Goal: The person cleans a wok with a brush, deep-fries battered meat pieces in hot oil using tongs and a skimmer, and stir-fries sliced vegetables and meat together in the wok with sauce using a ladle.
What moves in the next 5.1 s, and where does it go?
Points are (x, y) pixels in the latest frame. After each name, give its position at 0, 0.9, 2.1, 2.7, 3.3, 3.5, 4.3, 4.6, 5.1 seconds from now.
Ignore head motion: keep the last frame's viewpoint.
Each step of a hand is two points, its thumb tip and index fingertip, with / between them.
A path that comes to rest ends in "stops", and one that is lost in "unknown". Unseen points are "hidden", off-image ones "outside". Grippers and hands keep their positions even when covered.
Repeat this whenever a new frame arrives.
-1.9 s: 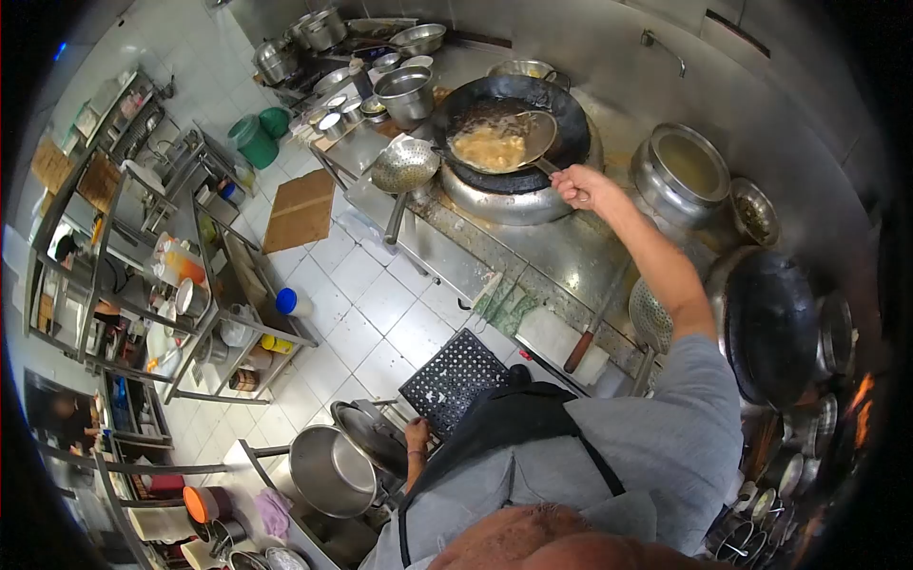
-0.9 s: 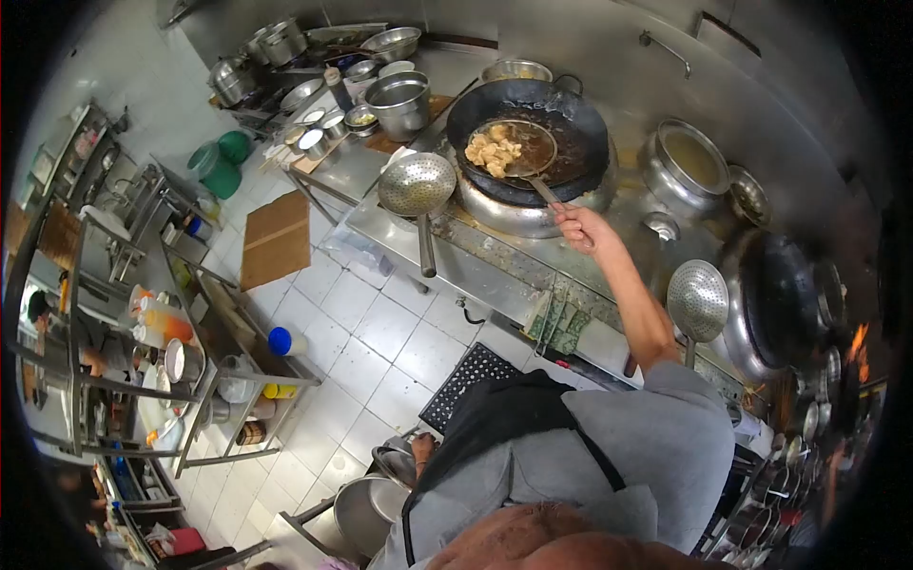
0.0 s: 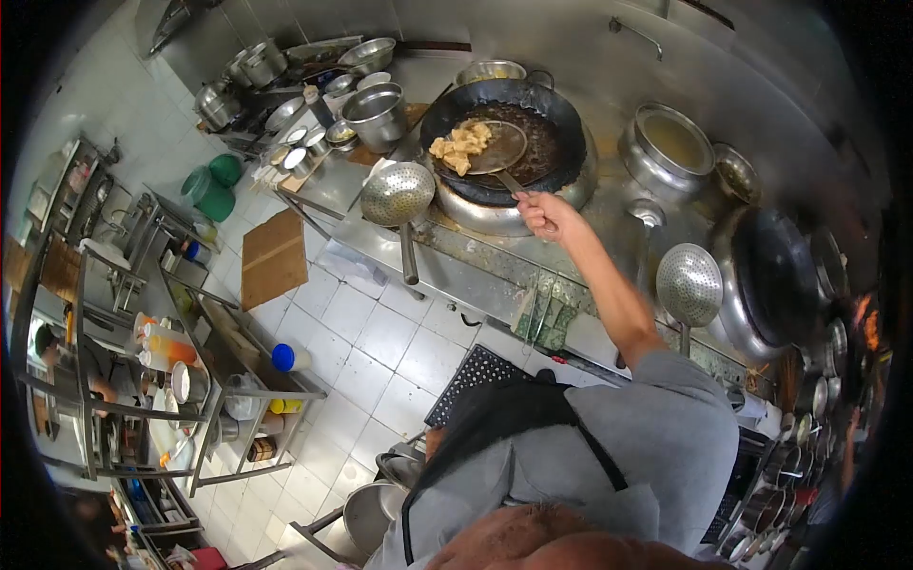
wire mesh skimmer: (488, 150) (524, 149) (488, 142) (697, 251) (710, 262) (722, 259) (532, 118) (492, 150) (593, 106)
golden fried meat pieces: (461, 145) (501, 150) (472, 133) (684, 231) (688, 256) (687, 265) stops
left hand: (444, 424)/(447, 426) (449, 403)/(451, 404) (448, 412)/(449, 415) (457, 395)/(455, 399) (458, 394)/(457, 397) (455, 406)/(454, 410) (443, 414)/(445, 418) (442, 451)/(440, 456) (444, 410)/(447, 411)
right hand: (525, 201)/(521, 194) (551, 225)/(547, 219) (538, 224)/(529, 214) (676, 374)/(676, 357) (679, 364)/(685, 353) (691, 363)/(699, 349) (575, 180)/(568, 175) (559, 210)/(548, 199) (642, 216)/(631, 201)

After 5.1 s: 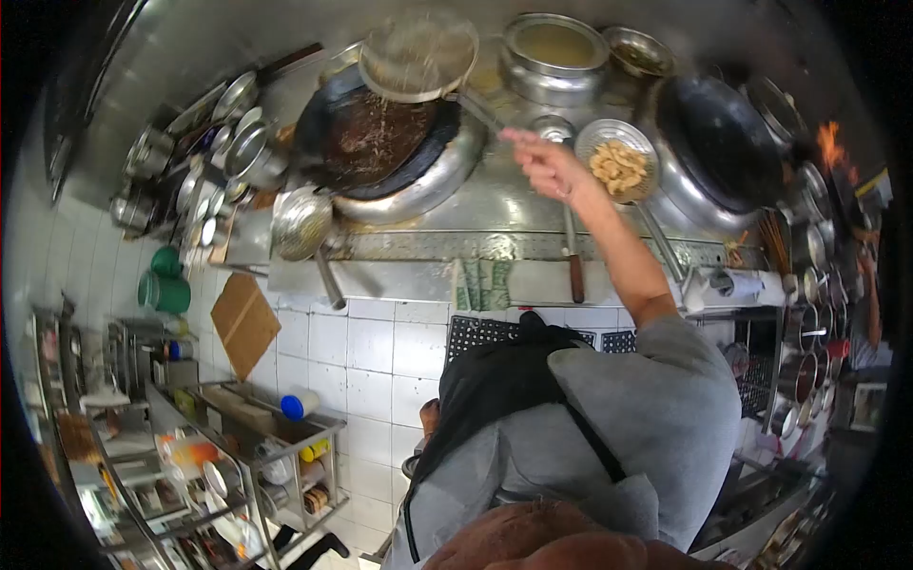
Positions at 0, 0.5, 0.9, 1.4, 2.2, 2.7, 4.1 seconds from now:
wire mesh skimmer: (419, 58) (656, 39) (608, 50) (506, 129) (508, 144) (509, 175) (514, 168)
small steel bowl of battered meat: hidden hidden hidden outside outside outside (357, 290)
left hand: (438, 399)/(442, 398) (480, 410)/(480, 408) (503, 439)/(502, 436) (535, 459)/(533, 456) outside outside (348, 318)/(345, 321)
right hand: (524, 147)/(507, 135) (659, 75)/(663, 65) (623, 131)/(627, 112) (560, 254)/(560, 224) (518, 283)/(518, 276) (533, 281)/(524, 267) (473, 289)/(480, 285)

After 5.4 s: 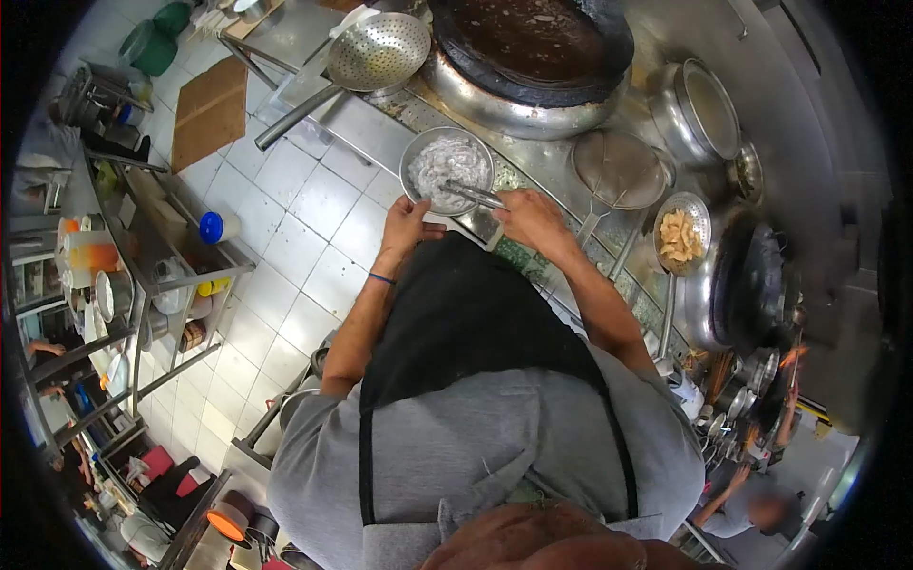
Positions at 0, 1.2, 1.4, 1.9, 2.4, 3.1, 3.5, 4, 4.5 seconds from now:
small steel bowl of battered meat: (447, 171) (540, 162) (525, 124) (556, 135) (576, 154) (545, 150) (530, 143) (486, 138) (431, 140)
metal tongs: (478, 195) (647, 265) (647, 273) (645, 295) (648, 281) (645, 237) (625, 194) (617, 107) (590, 8)
left hand: (425, 197)/(422, 199) (510, 176)/(514, 175) (479, 152)/(482, 154) (521, 145)/(520, 148) (539, 169)/(543, 164) (512, 168)/(518, 147) (506, 167)/(512, 151) (463, 165)/(472, 146) (415, 174)/(420, 153)
right hand: (502, 216)/(508, 207) (635, 297)/(634, 291) (631, 295)/(635, 294) (628, 325)/(628, 321) (639, 307)/(638, 300) (646, 275)/(647, 269) (653, 233)/(665, 218) (668, 151)/(676, 130) (607, 28)/(624, 20)

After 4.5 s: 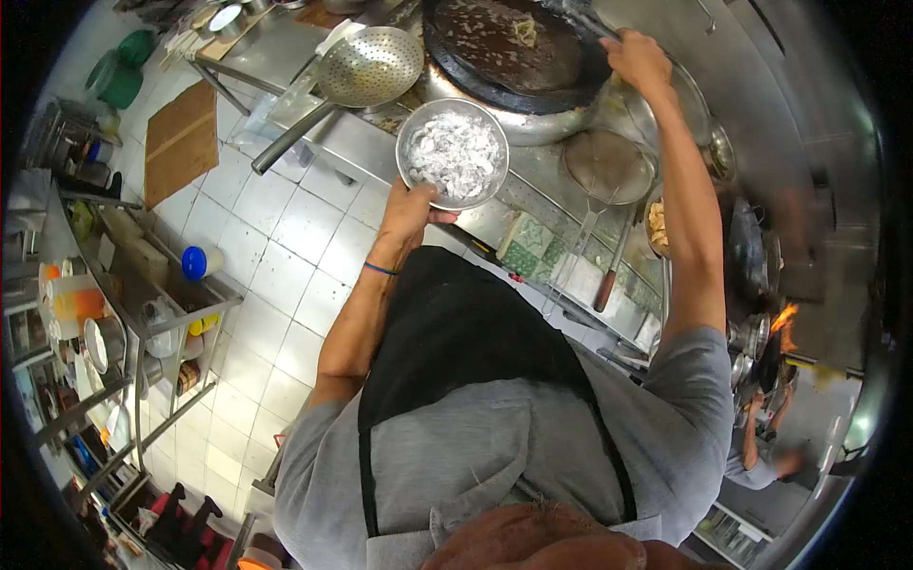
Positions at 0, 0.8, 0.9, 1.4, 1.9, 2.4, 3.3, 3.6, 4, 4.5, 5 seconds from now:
small steel bowl of battered meat: (452, 154) (442, 138) (439, 144) (424, 134) (427, 121) (429, 148) (482, 126) (465, 141) (433, 144) (465, 105) (462, 135)
metal tongs: (588, 21) (559, 55) (580, 40) (553, 85) (519, 77) outside (597, 110) (631, 38) (605, 30) (583, 106) (623, 40)
left hand: (436, 188)/(435, 167) (424, 172)/(414, 147) (422, 178)/(416, 155) (411, 173)/(405, 147) (408, 155)/(403, 132) (414, 182)/(420, 162) (459, 165)/(453, 135) (455, 179)/(448, 151) (428, 183)/(427, 168) (457, 151)/(453, 129) (458, 175)/(455, 151)
right hand: (605, 40)/(618, 32) (612, 85)/(616, 66) (615, 66)/(624, 53) (590, 103)/(593, 82) (579, 97)/(580, 74) (601, 7)/(615, 0) (640, 125)/(637, 103) (667, 66)/(668, 51) (634, 53)/(641, 46) (628, 123)/(627, 101) (652, 56)/(660, 44)

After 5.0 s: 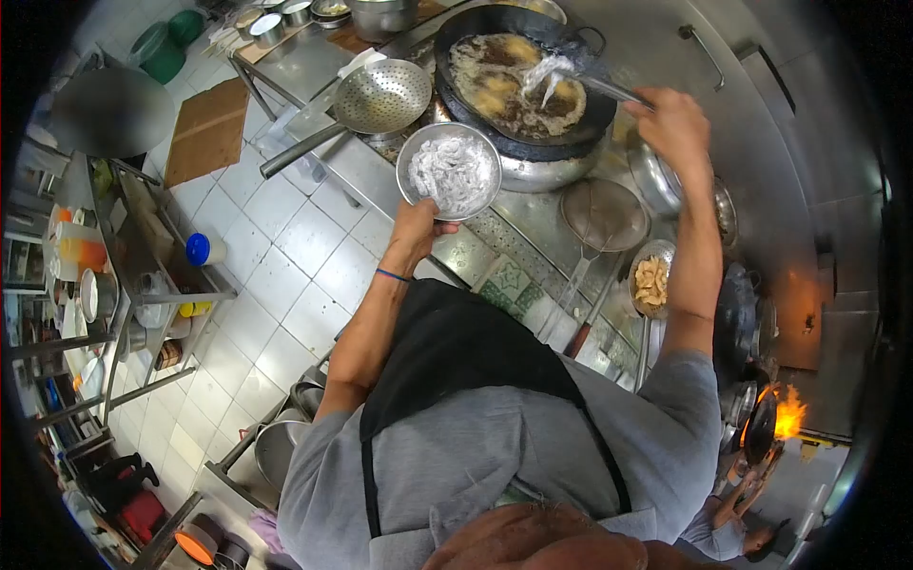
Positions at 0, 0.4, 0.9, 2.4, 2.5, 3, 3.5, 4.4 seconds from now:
small steel bowl of battered meat: (448, 171) (431, 164) (442, 156) (449, 150) (433, 153) (472, 157) (471, 163) (443, 151)
metal tongs: (603, 87) (591, 87) (551, 91) (595, 73) (596, 71) (539, 142) (636, 94) (573, 108)
left hand: (437, 208)/(440, 186) (418, 202)/(416, 183) (426, 191)/(420, 170) (421, 187)/(421, 160) (411, 191)/(408, 160) (440, 186)/(441, 158) (450, 191)/(455, 168) (427, 183)/(430, 159)
right hand: (630, 103)/(642, 92) (619, 108)/(623, 94) (609, 112)/(607, 94) (617, 89)/(627, 85) (618, 91)/(630, 86) (584, 164)/(583, 139) (671, 125)/(676, 108) (604, 128)/(608, 112)

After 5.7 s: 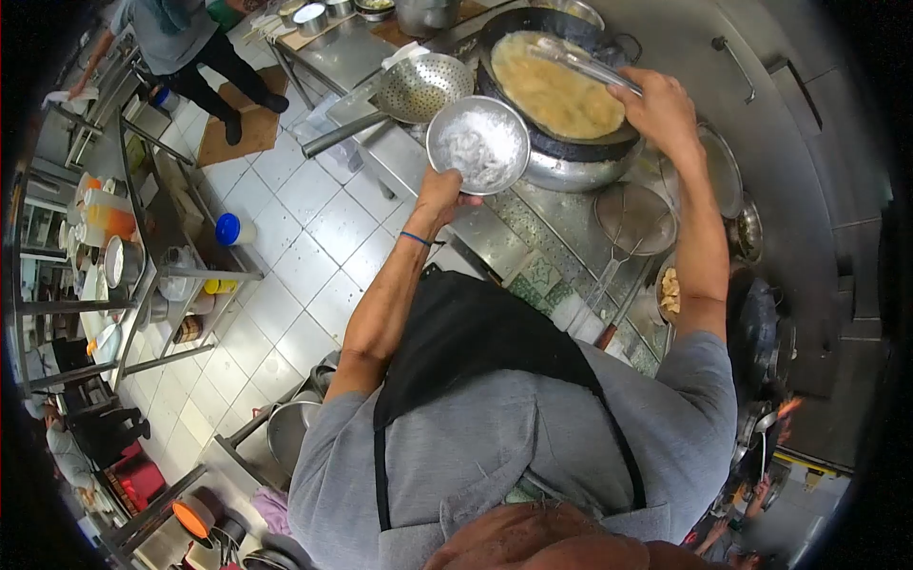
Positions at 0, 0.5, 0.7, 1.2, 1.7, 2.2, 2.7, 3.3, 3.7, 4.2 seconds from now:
small steel bowl of battered meat: (478, 145) (518, 136) (505, 144) (491, 147) (506, 125) (495, 138) (473, 131) (514, 124) (497, 132) (517, 126)
metal tongs: (589, 67) (564, 132) (604, 90) (581, 34) (559, 132) (613, 61) (600, 59) (605, 114) (650, 96) (583, 140)
left hand: (461, 176)/(463, 148) (493, 166)/(489, 135) (488, 174)/(486, 144) (473, 179)/(477, 151) (482, 155)/(481, 126) (482, 169)/(479, 139) (460, 167)/(451, 141) (493, 153)/(489, 124) (483, 165)/(478, 138) (495, 157)/(484, 127)
right hand: (615, 89)/(623, 71) (598, 151)/(605, 135) (638, 112)/(642, 97) (599, 53)/(611, 48) (592, 148)/(599, 134) (639, 83)/(644, 73) (629, 79)/(636, 63) (640, 135)/(641, 120) (665, 120)/(675, 112) (623, 163)/(628, 153)

